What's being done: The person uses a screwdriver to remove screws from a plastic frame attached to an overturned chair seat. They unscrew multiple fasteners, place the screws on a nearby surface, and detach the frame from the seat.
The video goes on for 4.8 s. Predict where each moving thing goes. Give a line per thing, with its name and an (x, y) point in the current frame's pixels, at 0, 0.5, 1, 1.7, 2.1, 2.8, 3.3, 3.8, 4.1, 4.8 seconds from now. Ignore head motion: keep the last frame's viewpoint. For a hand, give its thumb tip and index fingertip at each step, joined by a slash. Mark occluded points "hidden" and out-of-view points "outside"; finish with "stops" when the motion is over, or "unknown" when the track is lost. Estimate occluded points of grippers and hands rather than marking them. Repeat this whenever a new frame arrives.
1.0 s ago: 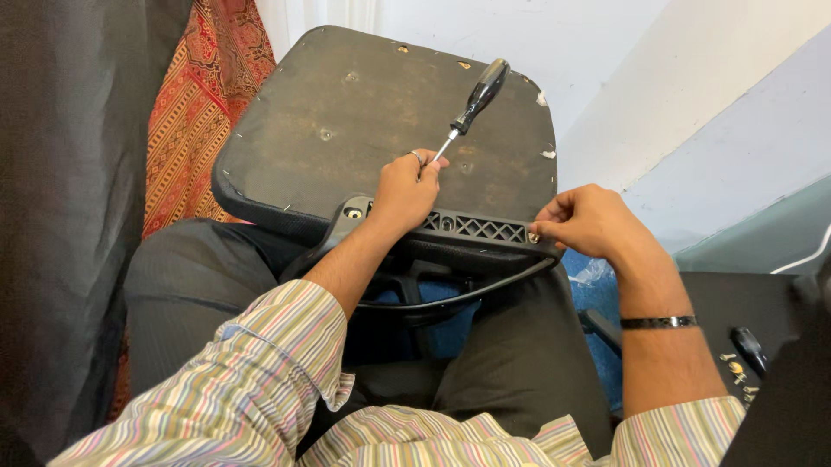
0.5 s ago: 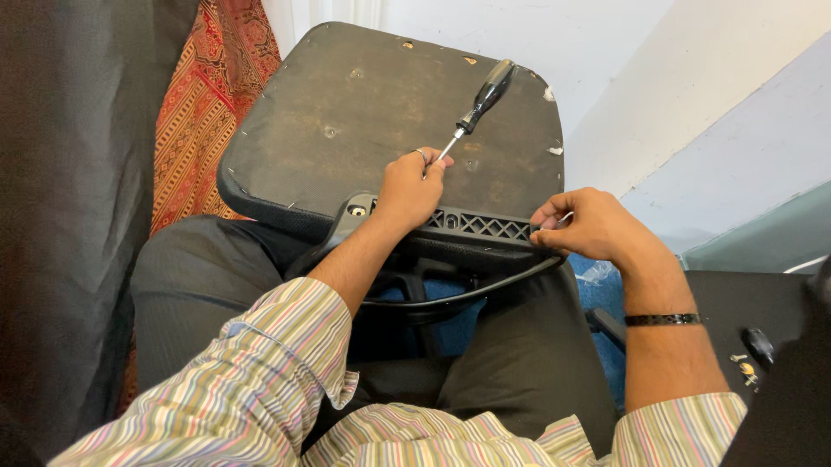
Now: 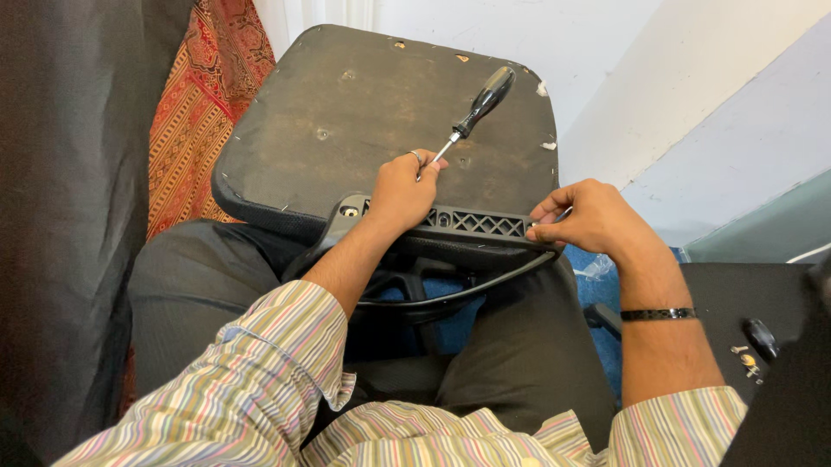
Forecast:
large black-handled screwdriver: (473, 117) (476, 118) (461, 119) (559, 128) (614, 139) (693, 217) (730, 228) (808, 312) (778, 337) (773, 319)
black-handled screwdriver: (763, 342) (763, 342) (763, 342) (763, 342) (763, 342) (763, 342) (763, 342) (763, 342) (763, 342) (774, 322)
small metal screw: (532, 230) (528, 226) (527, 230) (571, 206) (647, 224) hidden hidden (767, 408) (767, 408) hidden
left hand: (433, 164)/(440, 163) (434, 165)/(439, 164) (425, 160)/(430, 171) (540, 167)/(526, 168) (587, 176)/(576, 170) (652, 238)/(644, 243) (683, 257)/(677, 253) (666, 322)/(639, 292) (664, 324)/(639, 293) (667, 305)/(655, 288)
right hand: (536, 235)/(540, 221) (532, 232)/(537, 220) (529, 230)/(539, 229) (577, 213)/(570, 202) (656, 231)/(660, 220) (800, 384)/(796, 383) (699, 234)/(674, 240) (801, 334)/(806, 330) (800, 373)/(798, 356) (762, 337)/(777, 317)

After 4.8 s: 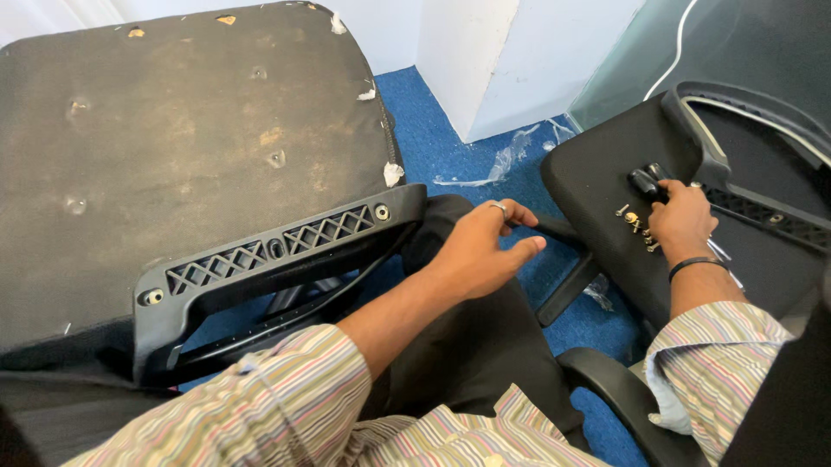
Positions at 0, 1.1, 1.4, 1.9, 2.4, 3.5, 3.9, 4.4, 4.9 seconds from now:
black-handled screwdriver: (657, 195) (298, 239) (283, 253) outside (301, 146) (346, 119) (328, 113) (342, 135) (248, 43)
overturned black chair seat: (188, 162) (210, 147) (215, 152) (227, 144) (234, 152) (225, 158) stops
left hand: (537, 247)/(525, 226) (19, 272)/outside (16, 279)/outside (28, 276)/outside (22, 275)/outside (60, 301)/outside (81, 305)/(12, 273) (94, 259)/outside (117, 272)/outside
right hand: (654, 208)/(662, 184) (285, 290)/(271, 228) (298, 295)/(275, 247) (353, 33)/outside (269, 153)/(264, 106) (340, 144)/(377, 148) (331, 144)/(333, 111) (336, 166)/(359, 136) (230, 55)/(221, 32)

